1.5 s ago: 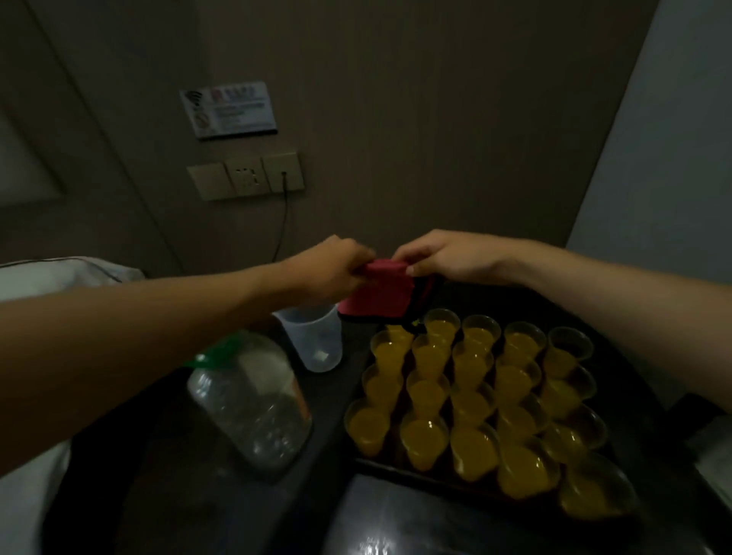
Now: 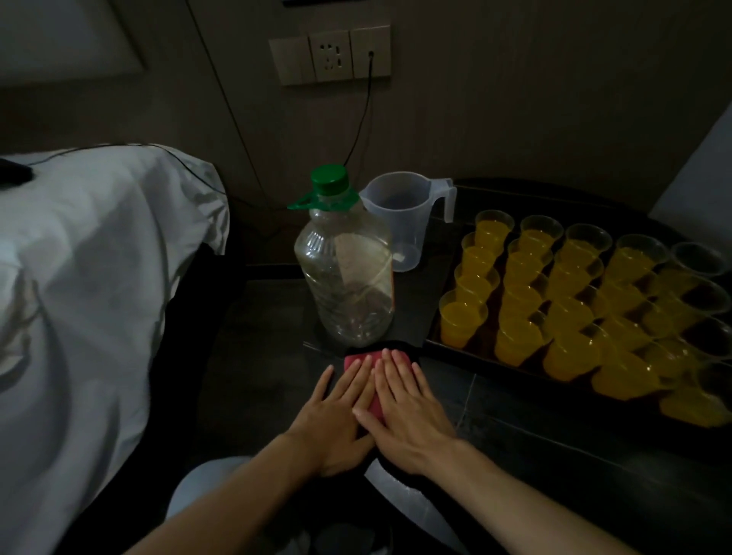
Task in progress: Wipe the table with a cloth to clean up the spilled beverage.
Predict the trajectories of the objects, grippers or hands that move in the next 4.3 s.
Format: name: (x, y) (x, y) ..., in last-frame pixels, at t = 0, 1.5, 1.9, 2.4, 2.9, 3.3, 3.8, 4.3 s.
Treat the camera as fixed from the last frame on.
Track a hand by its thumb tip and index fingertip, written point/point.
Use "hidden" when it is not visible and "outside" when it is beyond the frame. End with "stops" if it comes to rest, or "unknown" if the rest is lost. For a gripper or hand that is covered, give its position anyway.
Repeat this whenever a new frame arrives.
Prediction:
red and dark grey cloth: (375, 381) (489, 414) (555, 438) (642, 471) (723, 503) (711, 532) (536, 465) (387, 397)
left hand: (385, 423)/(380, 366) (505, 468)/(494, 396) (576, 499)/(557, 416) (681, 548)/(638, 441) outside/(718, 473) outside/(699, 507) (528, 544)/(544, 452) (385, 459)/(389, 385)
right hand: (357, 407)/(377, 353) (473, 445)/(494, 390) (558, 475)/(559, 410) (651, 512)/(640, 437) outside/(721, 467) outside/(710, 496) (487, 499)/(531, 478) (348, 440)/(389, 370)

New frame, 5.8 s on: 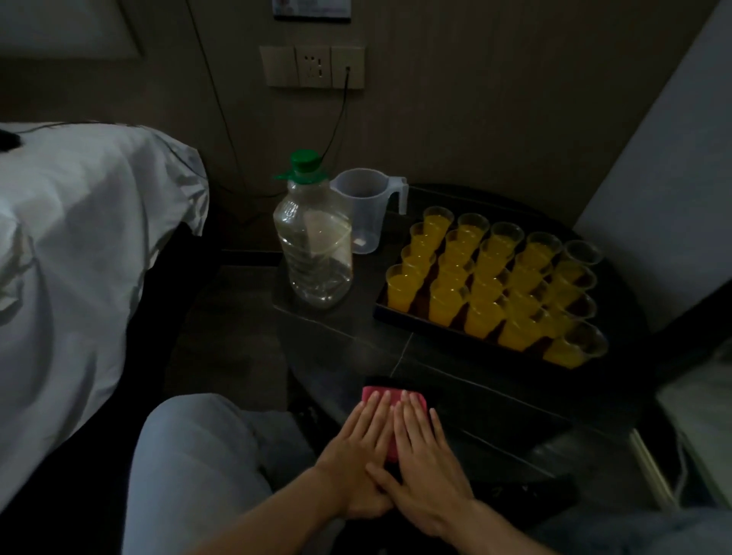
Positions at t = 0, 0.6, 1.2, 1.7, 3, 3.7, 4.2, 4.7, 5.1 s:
red and dark grey cloth: (393, 419) (477, 440) (504, 387) (413, 361) (349, 337) (392, 260) (492, 59) (503, 54) (510, 42)
left hand: (399, 481)/(396, 405) (485, 508)/(484, 427) (496, 433)/(508, 376) (408, 406)/(417, 350) (332, 351)/(341, 346) (387, 232)/(388, 244) (480, 32)/(492, 38) outside/(493, 15) (417, 19)/(438, 43)
right hand: (364, 460)/(398, 414) (453, 488)/(475, 421) (485, 408)/(508, 371) (386, 382)/(417, 342) (368, 356)/(357, 335) (398, 224)/(392, 227) outside outside outside

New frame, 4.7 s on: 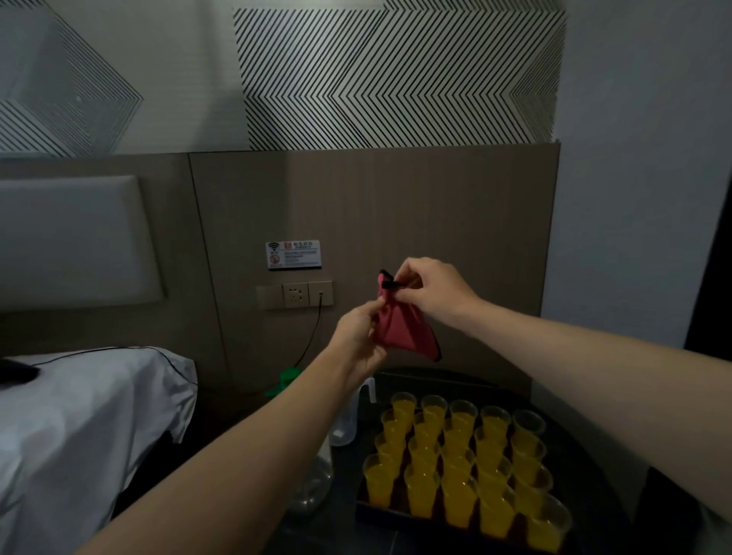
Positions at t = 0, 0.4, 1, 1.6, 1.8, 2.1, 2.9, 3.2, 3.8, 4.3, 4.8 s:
red and dark grey cloth: (404, 323) (407, 317) (404, 306) (443, 337) (452, 345) (437, 335) (425, 288) (431, 281) (465, 310) (444, 316) (438, 299)
left hand: (384, 300)/(396, 303) (357, 304)/(371, 309) (351, 259)/(365, 265) (401, 299)/(410, 319) (415, 279)/(434, 316) (394, 303)/(407, 303) (337, 274)/(341, 266) (341, 279)/(356, 274) (437, 295)/(447, 291) (427, 275)/(438, 271) (422, 265)/(423, 257)
right hand: (391, 292)/(396, 287) (399, 291)/(408, 284) (421, 288)/(411, 298) (412, 297)/(442, 289) (405, 307)/(426, 302) (409, 282)/(417, 291) (482, 222)/(490, 231) (483, 203)/(491, 217) (404, 212)/(427, 209) (452, 230)/(474, 274) (442, 251)/(438, 270)

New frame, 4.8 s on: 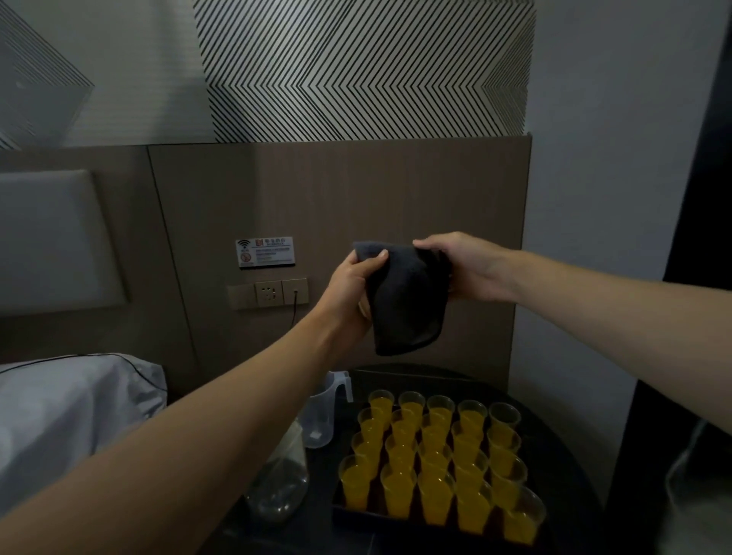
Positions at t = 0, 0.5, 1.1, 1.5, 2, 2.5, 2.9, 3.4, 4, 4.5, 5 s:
red and dark grey cloth: (405, 295) (414, 285) (408, 288) (390, 281) (367, 306) (310, 386) (278, 502) outside (279, 547) stops
clear plastic bottle with green cap: (276, 461) (276, 461) (276, 461) (276, 461) (276, 461) (276, 461) (276, 461) (276, 461) (241, 435) (263, 426) (276, 419)
left hand: (389, 260)/(391, 252) (398, 269)/(397, 249) (376, 264)/(372, 255) (360, 242)/(365, 254) (347, 259)/(341, 277) (286, 373)/(289, 364) (252, 498)/(250, 488) outside/(240, 542) (277, 489)/(237, 437) (293, 482)/(264, 452) (297, 470)/(269, 448)
right hand: (409, 245)/(407, 265) (430, 246)/(418, 255) (423, 243)/(418, 247) (411, 259)/(407, 248) (387, 264)/(381, 280) (323, 372)/(326, 352) (293, 494)/(294, 483) (292, 542)/(304, 532) (262, 489)/(299, 428) (325, 404)/(339, 369) (306, 404)/(334, 363)

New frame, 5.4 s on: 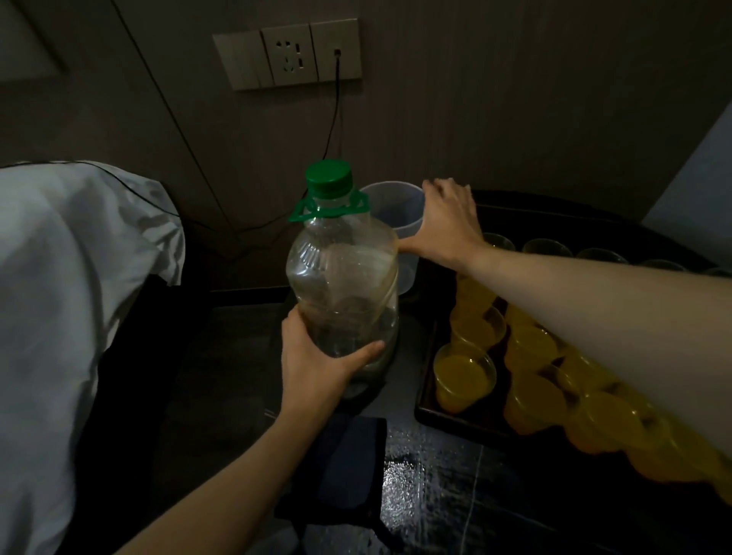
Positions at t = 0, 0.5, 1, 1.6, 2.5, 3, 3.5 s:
left hand: (381, 348)/(316, 298) (362, 469)/(358, 435) (369, 447)/(362, 386) (447, 360)/(432, 308) (466, 264)/(469, 281) (440, 276)/(447, 278) (433, 306)/(440, 307)
right hand: (377, 243)/(425, 184) (403, 257)/(445, 172) (429, 271)/(464, 187) (479, 260)/(521, 193) outside outside outside

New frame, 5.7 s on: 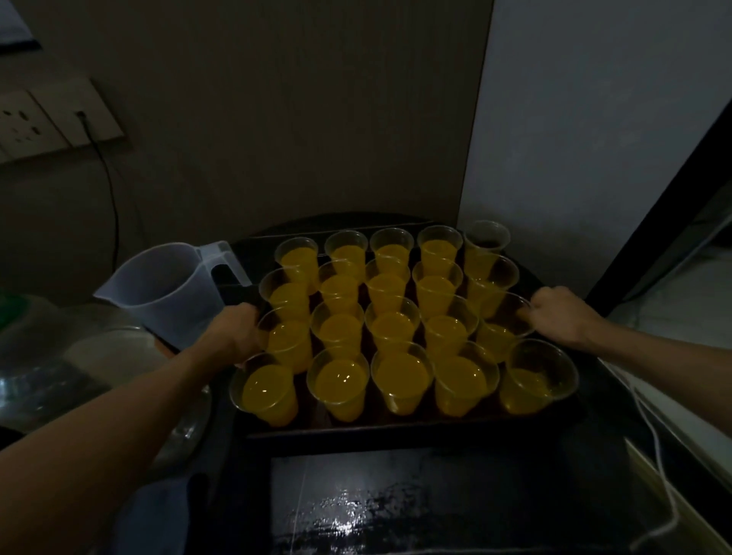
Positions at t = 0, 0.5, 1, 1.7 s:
dark tray with cups of orange juice: (396, 338) (406, 281) (398, 263) (385, 271)
left hand: (255, 331)/(253, 325) (284, 286)/(280, 282) (291, 260)/(287, 258) (279, 275)/(279, 273)
right hand: (516, 313)/(535, 332) (518, 266)/(540, 278) (496, 255)/(512, 264) (479, 258)/(496, 273)

